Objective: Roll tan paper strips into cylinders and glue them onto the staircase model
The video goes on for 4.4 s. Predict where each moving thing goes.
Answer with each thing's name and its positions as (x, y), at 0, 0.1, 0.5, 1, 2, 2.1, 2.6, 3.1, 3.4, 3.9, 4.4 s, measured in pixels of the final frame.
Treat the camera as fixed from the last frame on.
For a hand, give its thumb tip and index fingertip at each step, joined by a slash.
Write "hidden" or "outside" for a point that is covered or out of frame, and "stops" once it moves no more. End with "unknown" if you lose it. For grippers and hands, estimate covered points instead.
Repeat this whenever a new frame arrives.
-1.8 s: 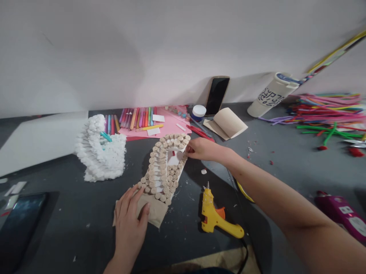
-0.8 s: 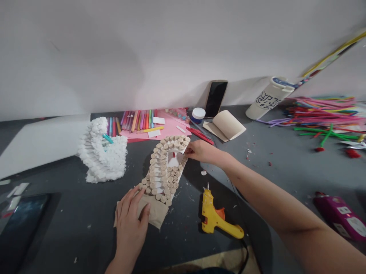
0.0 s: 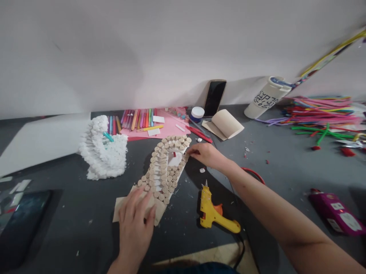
tan paper-roll staircase model: (165, 169) (164, 169) (164, 170) (166, 169) (167, 169) (167, 170) (166, 170) (166, 169) (165, 169) (168, 161) (168, 161)
left hand: (153, 203)/(153, 193) (164, 208)/(169, 198) (166, 207)/(167, 195) (169, 201)/(143, 175) (170, 201)/(146, 176) (169, 201)/(146, 176) (169, 201)/(147, 177) (169, 201)/(146, 177) (167, 199)/(145, 176) (164, 198)/(145, 174) (195, 187)/(193, 174)
right hand: (194, 155)/(187, 155) (194, 156)/(188, 156) (193, 160)/(189, 158) (192, 162)/(190, 160) (191, 162)/(189, 161) (192, 163)/(189, 160) (188, 163)/(189, 162) (188, 162)/(188, 163) (193, 155)/(190, 157) (217, 175)/(216, 180) (206, 161)/(196, 159)

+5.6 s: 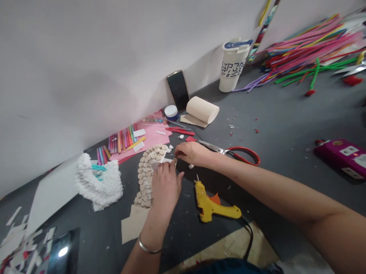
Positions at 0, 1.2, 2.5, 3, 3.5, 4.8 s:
tan paper-roll staircase model: (149, 172) (149, 172) (151, 186) (146, 191) (144, 189) (145, 186)
tan paper piece: hidden hidden (132, 236) (114, 234) stops
tan paper piece: (132, 228) (132, 228) (131, 229) (118, 240) stops
left hand: (181, 172)/(175, 160) (183, 182)/(176, 166) (130, 229)/(119, 216) (168, 215)/(136, 202) (162, 213)/(132, 199) unknown
right hand: (180, 155)/(176, 155) (176, 162)/(175, 160) (181, 163)/(179, 164) (181, 164)/(179, 165) (180, 166)/(179, 166) (180, 166)/(176, 164)

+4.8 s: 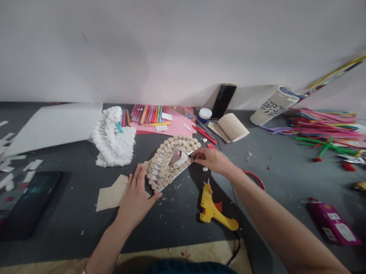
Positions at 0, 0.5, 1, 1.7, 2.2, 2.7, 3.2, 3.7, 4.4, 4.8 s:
tan paper-roll staircase model: (169, 161) (168, 161) (169, 161) (169, 161) (169, 162) (169, 162) (167, 159) (161, 158) stops

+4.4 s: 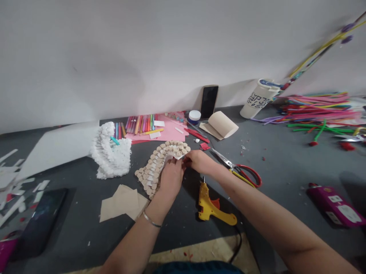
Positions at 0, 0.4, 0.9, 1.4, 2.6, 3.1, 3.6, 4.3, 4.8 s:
tan paper piece: (131, 202) (131, 202) (131, 202) (131, 202) (131, 202) (120, 200) (115, 214) (103, 215) (103, 215)
left hand: (182, 166)/(182, 163) (184, 167)/(183, 165) (187, 171)/(186, 166) (194, 227)/(195, 234) (156, 231)/(154, 213) (122, 218)/(129, 203) (118, 203)/(114, 210) (159, 192)/(144, 170) (158, 192)/(145, 171)
right hand: (187, 164)/(184, 165) (196, 158)/(192, 157) (232, 174)/(235, 181) (216, 220)/(213, 224) (227, 220)/(231, 233) (223, 207)/(218, 195) (232, 192)/(232, 193) (179, 178)/(176, 170) (176, 175)/(176, 174)

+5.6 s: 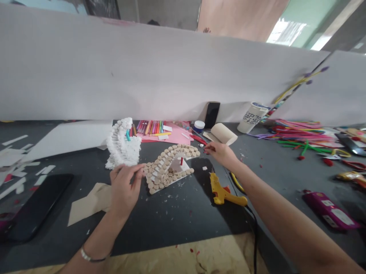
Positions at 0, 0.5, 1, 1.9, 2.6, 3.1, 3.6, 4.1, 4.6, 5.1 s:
tan paper-roll staircase model: (169, 167) (169, 167) (169, 167) (169, 167) (169, 167) (169, 167) (169, 166) (168, 154) stops
tan paper piece: (103, 196) (103, 196) (103, 196) (99, 189) (106, 191) (121, 197) (145, 217) (145, 217) (145, 217) (110, 230)
left hand: (143, 171)/(145, 166) (158, 187)/(153, 199) (96, 197)/(91, 190) (80, 185)/(82, 179) (80, 177)/(90, 168) (111, 185)/(116, 178) (155, 199)/(145, 205) (151, 176)/(146, 180) (112, 193)/(109, 200) (103, 209)/(102, 212)
right hand: (206, 149)/(207, 153) (196, 142)/(201, 146) (216, 176)/(216, 177) (188, 234)/(186, 203) (173, 217)/(181, 189) (169, 232)/(172, 200) (194, 180)/(196, 179) (185, 171)/(185, 165) (169, 226)/(173, 195) (167, 232)/(167, 203)

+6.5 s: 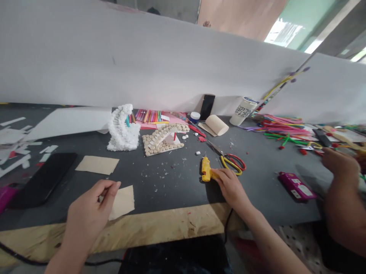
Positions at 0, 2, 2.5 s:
tan paper piece: (121, 202) hidden (167, 195)
right hand: (219, 177)/(211, 170) (112, 231)/(113, 215) (194, 159)/(173, 172)

